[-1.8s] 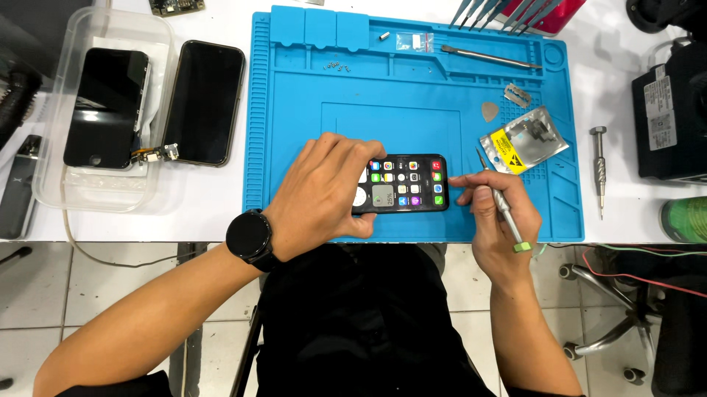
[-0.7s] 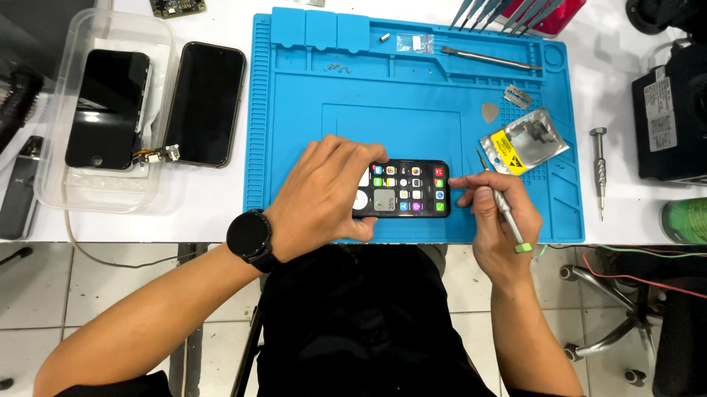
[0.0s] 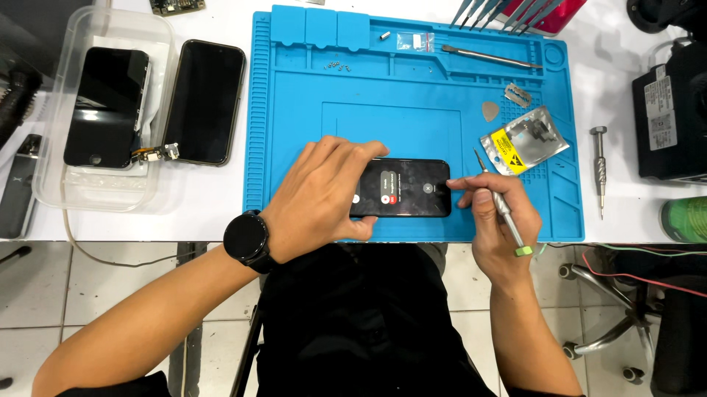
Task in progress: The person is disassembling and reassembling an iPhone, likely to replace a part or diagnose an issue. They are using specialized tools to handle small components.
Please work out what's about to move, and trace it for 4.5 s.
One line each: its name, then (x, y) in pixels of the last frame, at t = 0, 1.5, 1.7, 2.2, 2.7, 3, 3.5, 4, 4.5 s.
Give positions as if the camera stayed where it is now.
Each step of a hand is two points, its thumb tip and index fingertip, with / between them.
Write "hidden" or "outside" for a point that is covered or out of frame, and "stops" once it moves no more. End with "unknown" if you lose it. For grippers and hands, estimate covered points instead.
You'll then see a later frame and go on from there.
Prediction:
green-capped screwdriver: (504, 211) (474, 215) (482, 218) (494, 217) (488, 216) (500, 219) (492, 212) stops
left hand: (365, 216)/(379, 160) (369, 221)/(372, 145) (370, 219)/(371, 144) (362, 220)/(373, 147) (358, 217)/(375, 142) (356, 219)/(373, 145) (358, 218)/(367, 136) (370, 224)/(375, 141) (365, 217)/(376, 138)
right hand: (482, 189)/(473, 185) (448, 200)/(437, 193) (458, 203)/(446, 193) (469, 200)/(461, 192) (472, 196)/(464, 192) (473, 208)/(461, 198) (474, 191)/(469, 181) stops

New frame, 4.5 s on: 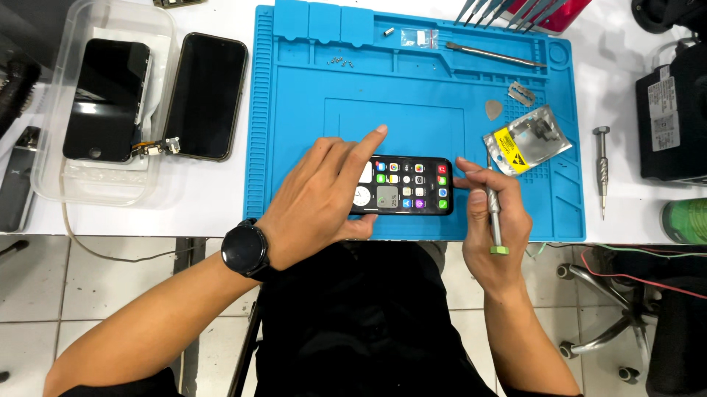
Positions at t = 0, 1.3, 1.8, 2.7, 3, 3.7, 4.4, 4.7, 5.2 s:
black iPhone with lifting screen: (398, 185) (400, 187) (399, 186) (391, 188) (378, 188) (402, 187) (404, 186) (402, 188) (401, 181)
green-capped screwdriver: (494, 210) (497, 211) (496, 209) (387, 236) (404, 193) (470, 192) (485, 184) (497, 181) (556, 187)
left hand: (368, 214)/(380, 134) (359, 226)/(387, 128) (355, 225)/(397, 133) (350, 220)/(350, 127) (351, 220)/(346, 128) (380, 224)/(389, 132) (394, 202)/(379, 112) (394, 177)/(385, 118) (386, 153)/(378, 129)
right hand: (476, 191)/(472, 178) (480, 191)/(474, 178) (479, 190)/(473, 177) (376, 216)/(362, 221) (384, 183)/(373, 180) (426, 222)/(452, 177) (448, 196)/(463, 166) (477, 188)/(470, 159) (539, 171)/(511, 169)

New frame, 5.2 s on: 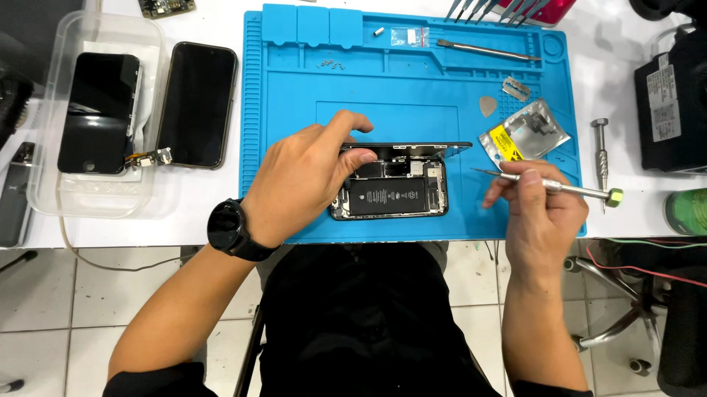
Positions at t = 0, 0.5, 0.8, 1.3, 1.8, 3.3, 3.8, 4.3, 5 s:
green-capped screwdriver: (549, 184) (478, 176) (472, 174) (473, 167) (460, 224) (474, 254) (451, 225) (451, 223) (455, 219)
left hand: (374, 157)/(366, 133) (362, 148)/(361, 138) (363, 148)/(360, 135) (363, 147)/(360, 132) (362, 149)/(359, 133) (368, 215)/(365, 145) (377, 166)/(365, 138) (368, 158)/(362, 146) (367, 155)/(362, 142)
right hand: (531, 169)/(503, 167) (454, 166)/(445, 175) (452, 164)/(440, 175) (450, 160)/(443, 168) (432, 199)/(435, 195) (445, 229)/(451, 224) (425, 203)/(427, 200) stops

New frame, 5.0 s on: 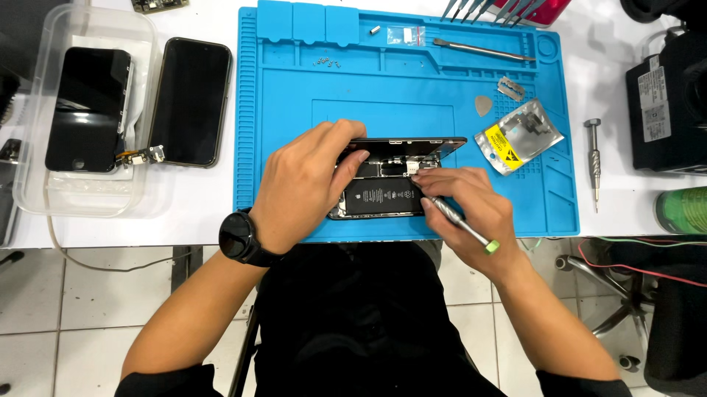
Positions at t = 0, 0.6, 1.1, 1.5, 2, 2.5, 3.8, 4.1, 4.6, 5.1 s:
green-capped screwdriver: (453, 216) (444, 232) (454, 220) (458, 213) (454, 223) (444, 225) (469, 250) (546, 231) (507, 143) (483, 113)
left hand: (365, 153)/(359, 139) (365, 150)/(361, 137) (357, 145)/(359, 135) (352, 143)/(354, 131) (353, 143)/(353, 132) (351, 144)/(353, 132) (352, 146)/(354, 134) (358, 149)/(360, 141) (363, 169)/(361, 162) (360, 171)/(355, 166)
right hand: (423, 199)/(424, 195) (417, 207)/(421, 204) (422, 204)/(425, 199) (426, 199)/(427, 195) (422, 204)/(421, 196) (413, 206)/(419, 199) (443, 219)/(450, 222) (521, 204)/(530, 199) (486, 129)/(494, 122) (451, 120)/(461, 103)

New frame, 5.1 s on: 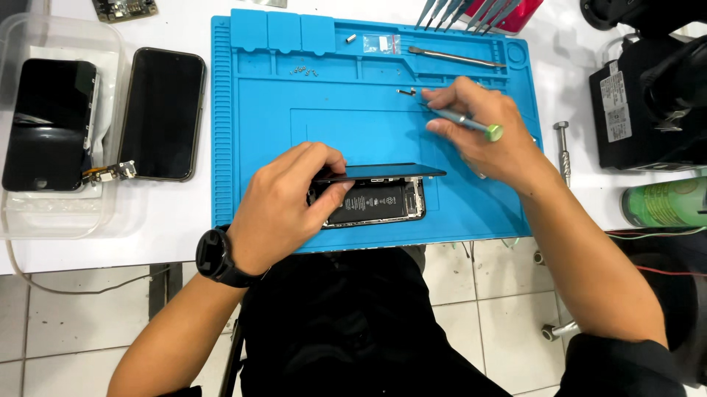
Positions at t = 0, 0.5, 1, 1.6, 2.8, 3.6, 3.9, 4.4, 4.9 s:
green-capped screwdriver: (461, 120) (577, 136) (555, 151) (555, 151) (555, 151) (560, 146) (541, 169) (406, 166) (401, 167)
left hand: (343, 181)/(337, 176) (342, 170)/(340, 161) (334, 164)/(338, 152) (324, 157)/(327, 142) (332, 158)/(334, 144) (337, 163)/(340, 149) (333, 161)/(337, 150) stops
right hand: (430, 127)/(439, 110) (564, 147)/(573, 144) (477, 182)/(476, 178) (388, 188)/(385, 189) (421, 184)/(426, 184) (560, 154)/(563, 145) (522, 165)/(542, 159) (393, 171)/(436, 139) (389, 173)/(430, 144)

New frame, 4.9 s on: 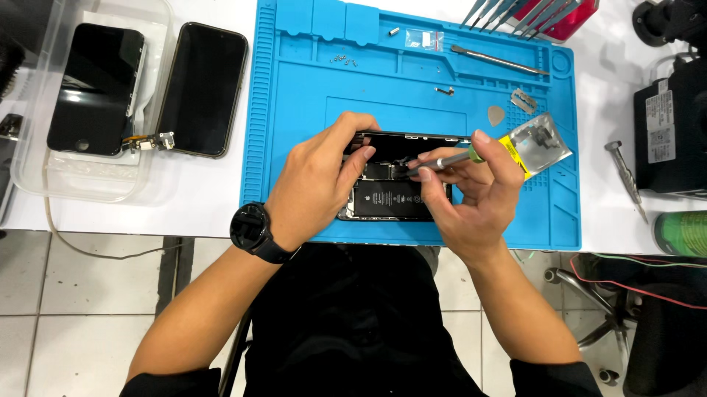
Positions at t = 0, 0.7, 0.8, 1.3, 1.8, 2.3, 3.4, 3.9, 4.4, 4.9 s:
green-capped screwdriver: (442, 162) (429, 163) (425, 165) (430, 166) (431, 168) (437, 173) (515, 173) (523, 152) (542, 164) (442, 150)
right hand: (425, 168)/(476, 141) (421, 165)/(449, 147) (420, 165)/(442, 147) (426, 164)/(448, 151) (447, 167)/(463, 149) (419, 174)/(461, 162) (483, 176)/(497, 169) (492, 157)/(496, 159) (505, 165)/(508, 160) (406, 160)/(468, 124)

